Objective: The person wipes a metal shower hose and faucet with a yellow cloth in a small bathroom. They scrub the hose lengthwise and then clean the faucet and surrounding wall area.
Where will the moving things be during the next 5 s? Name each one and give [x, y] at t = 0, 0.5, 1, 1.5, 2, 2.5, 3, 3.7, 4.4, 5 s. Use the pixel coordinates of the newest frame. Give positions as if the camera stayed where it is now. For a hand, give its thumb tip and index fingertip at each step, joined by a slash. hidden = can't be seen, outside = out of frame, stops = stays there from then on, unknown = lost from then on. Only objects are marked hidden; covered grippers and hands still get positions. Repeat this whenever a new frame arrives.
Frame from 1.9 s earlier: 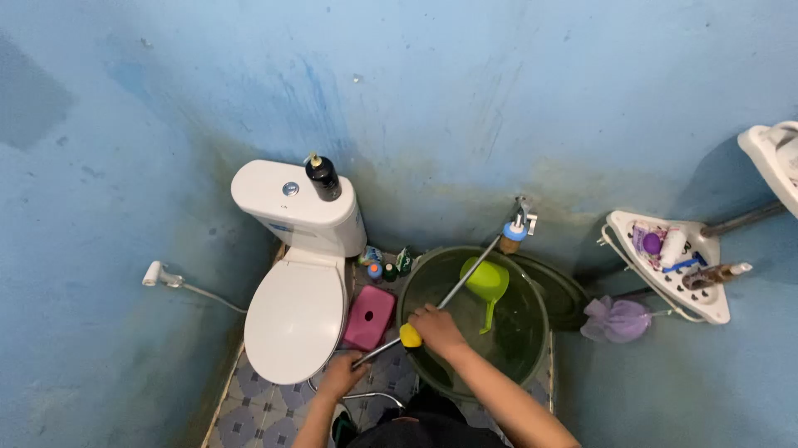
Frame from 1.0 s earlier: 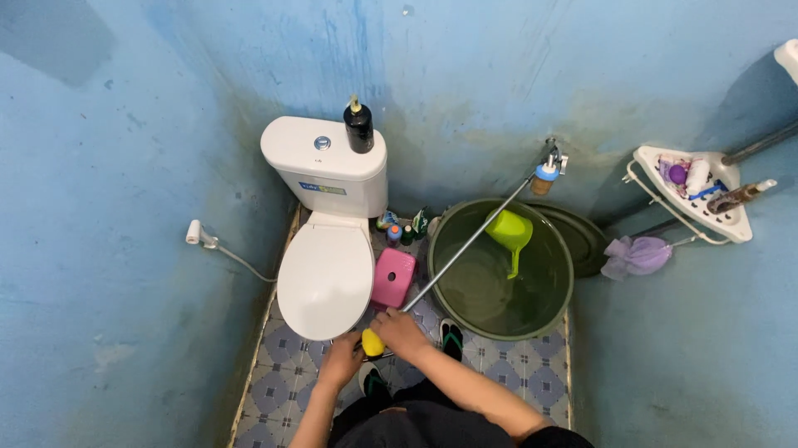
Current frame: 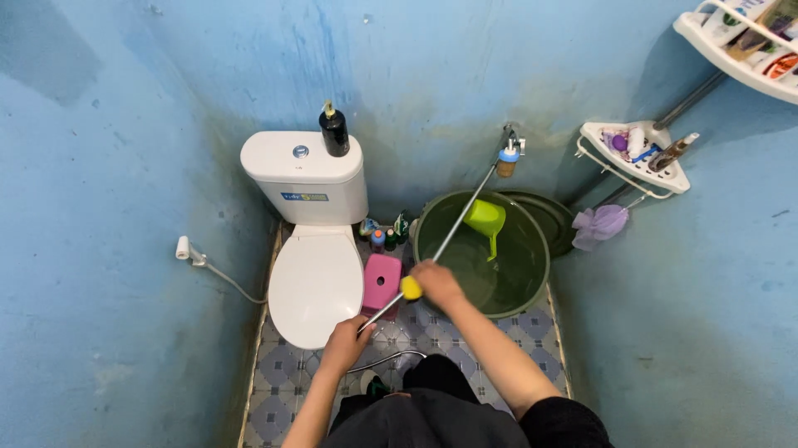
yellow cloth with black trim: [410, 287] [394, 337] [433, 339] [451, 348] [415, 405] [392, 414] [420, 373] [405, 392] [387, 421] [382, 431]
metal shower hose: [436, 256] [424, 298] [459, 300] [475, 309] [442, 355] [424, 362] [447, 339] [432, 353] [412, 373] [407, 377]
left hand: [374, 326]/[369, 327] [387, 343]/[386, 335] [411, 370]/[401, 373] [424, 404]/[415, 401] [409, 417]/[400, 416] [379, 419]/[374, 415] [384, 419]/[379, 420] [379, 420]/[373, 420] [382, 427]/[380, 414] [376, 429]/[378, 414]
right hand: [422, 280]/[416, 276] [406, 336]/[392, 324] [443, 333]/[433, 325] [462, 342]/[451, 336] [427, 392]/[416, 387] [407, 407]/[394, 397] [433, 367]/[426, 360] [418, 389]/[408, 376] [398, 411]/[388, 400] [392, 430]/[379, 413]

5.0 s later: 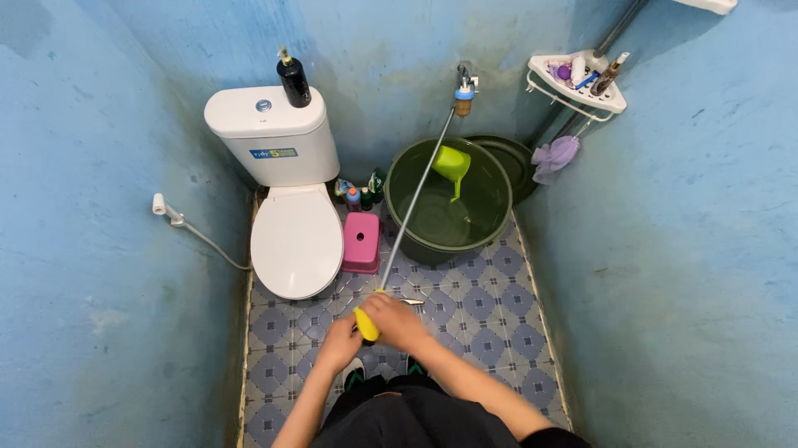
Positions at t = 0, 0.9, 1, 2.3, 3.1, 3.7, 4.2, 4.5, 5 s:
yellow cloth with black trim: [365, 325] [380, 314] [386, 306] [394, 294] [376, 305] [390, 301] [398, 297] [378, 315] [379, 310]
metal shower hose: [384, 281] [404, 273] [411, 267] [422, 263] [407, 268] [408, 266] [404, 266] [402, 274] [398, 271]
left hand: [361, 329]/[362, 319] [359, 342]/[353, 342] [355, 338]/[352, 339] [364, 316]/[358, 317] [363, 312]/[358, 314] [365, 314]/[361, 315] [369, 319]/[362, 323] [371, 317]/[372, 308] [370, 315]/[367, 314]
right hand: [375, 324]/[361, 310] [391, 314]/[376, 302] [397, 307]/[383, 295] [405, 299]/[393, 281] [385, 312]/[373, 286] [398, 302]/[387, 283] [405, 299]/[396, 280] [381, 316]/[372, 297] [385, 314]/[373, 290]

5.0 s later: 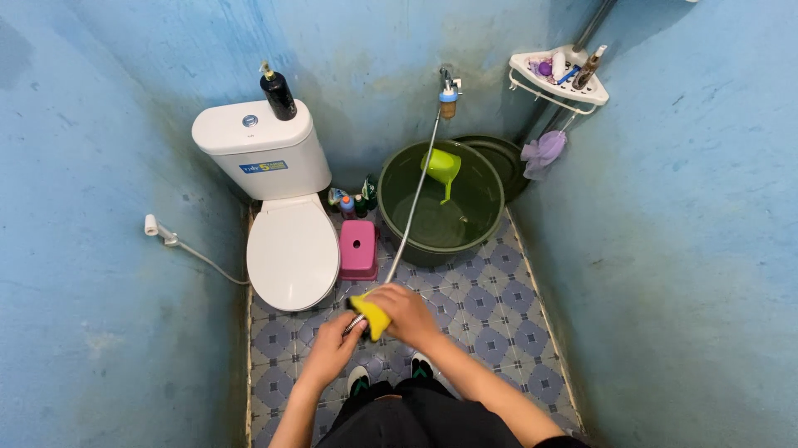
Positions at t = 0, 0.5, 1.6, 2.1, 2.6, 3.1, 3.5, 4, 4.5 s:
yellow cloth with black trim: [373, 316] [390, 301] [393, 296] [364, 315] [391, 289] [368, 314] [381, 302] [390, 296] [381, 298]
metal shower hose: [390, 276] [402, 268] [396, 266] [389, 276] [417, 254] [382, 274] [398, 268] stops
left hand: [364, 323]/[362, 322] [361, 323]/[354, 327] [365, 324]/[360, 328] [357, 322]/[357, 319] [354, 333]/[351, 336] [364, 320]/[366, 311] [366, 317]/[363, 319] [364, 316]/[358, 321] [356, 318]/[349, 324]
right hand: [380, 320]/[366, 297] [399, 305]/[387, 284] [398, 300]/[384, 283] [369, 316]/[357, 295] [394, 289]/[387, 270] [377, 317]/[364, 295] [390, 305]/[377, 285] [396, 297]/[385, 279] [387, 301]/[372, 282]

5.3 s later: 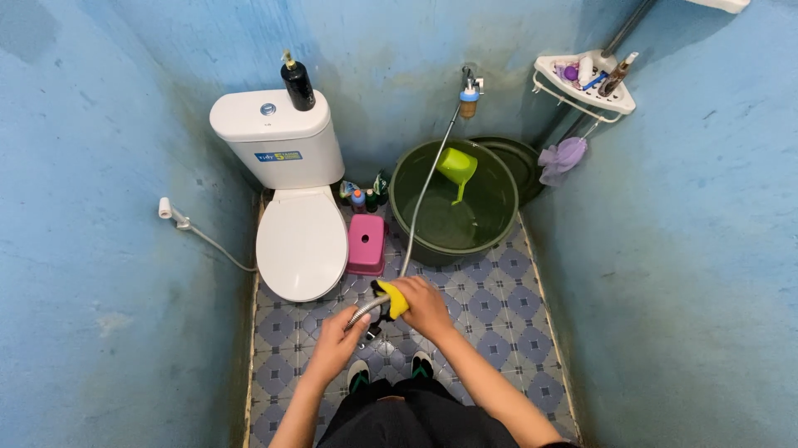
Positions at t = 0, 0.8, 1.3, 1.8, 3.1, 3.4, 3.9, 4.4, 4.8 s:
yellow cloth with black trim: [394, 300] [372, 312] [384, 301] [378, 302] [373, 304] [387, 295] [395, 295] [384, 300] [370, 316]
left hand: [367, 318]/[363, 325] [363, 317]/[361, 315] [370, 317]/[366, 318] [366, 318]/[363, 318] [360, 320]/[353, 326] [345, 312]/[345, 325] [345, 314]/[345, 327] [352, 312]/[350, 327] [356, 312]/[355, 322]
right hand: [400, 305]/[390, 284] [379, 315]/[369, 290] [392, 305]/[378, 284] [388, 307]/[374, 285] [378, 308]/[370, 285] [392, 298]/[385, 277] [400, 302]/[390, 281] [393, 305]/[382, 283] [374, 318]/[366, 295]

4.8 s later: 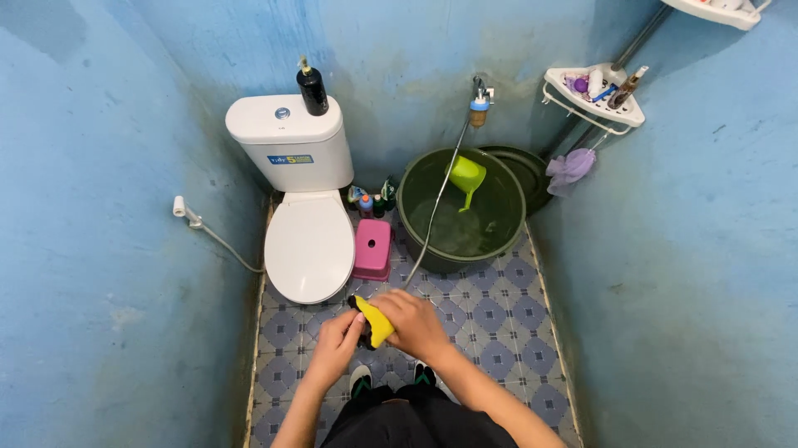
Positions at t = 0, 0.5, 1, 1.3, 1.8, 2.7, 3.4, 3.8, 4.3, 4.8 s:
yellow cloth with black trim: [375, 321] [417, 284] [399, 283] [401, 271] [344, 250] [358, 306] [392, 302] [399, 307] [409, 314] [406, 313]
metal shower hose: [408, 281] [390, 294] [377, 293] [379, 290] [351, 277] [363, 273] [392, 274] [407, 272] [411, 279] [415, 273]
left hand: [361, 317]/[360, 327] [359, 336]/[357, 341] [346, 324]/[336, 338] [339, 329]/[333, 345] [320, 328]/[313, 344] [346, 311]/[346, 314] [378, 316]/[375, 318] [387, 314]/[386, 315] [399, 320]/[395, 322] [397, 315]/[397, 314]
right hand: [379, 322]/[372, 299] [403, 294]/[413, 270] [395, 296]/[397, 270] [402, 283]/[404, 267] [351, 264]/[347, 250] [362, 311]/[353, 290] [398, 309]/[387, 288] [404, 313]/[393, 292] [413, 320]/[408, 296] [411, 319]/[407, 294]

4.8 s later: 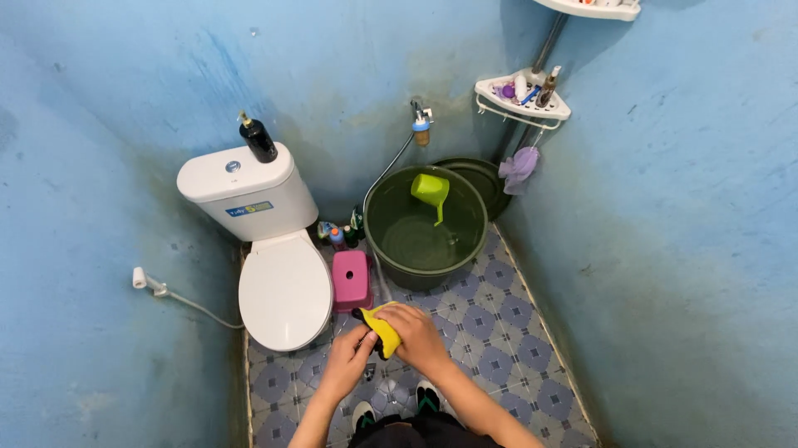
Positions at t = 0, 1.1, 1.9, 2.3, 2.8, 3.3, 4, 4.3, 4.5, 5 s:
yellow cloth with black trim: [382, 331] [383, 327] [382, 325] [388, 319] [384, 324] [410, 296] [395, 310] [376, 324] [391, 308] [391, 312]
metal shower hose: [384, 290] [379, 290] [376, 293] [377, 289] [381, 291] [383, 305] [376, 320] [373, 291] [374, 315] [372, 314]
left hand: [374, 334]/[375, 334] [377, 329]/[375, 331] [378, 331]/[373, 331] [375, 331]/[373, 327] [375, 332]/[374, 329] [365, 339]/[366, 337] [371, 331]/[367, 331] [367, 330]/[365, 327] stops
right hand: [388, 335]/[378, 312] [386, 330]/[381, 307] [387, 332]/[380, 308] [391, 324]/[385, 300] [388, 328]/[379, 304] [401, 308]/[407, 277] [402, 316]/[393, 292] [380, 327]/[369, 305] [394, 313]/[387, 293] [397, 318]/[384, 297]

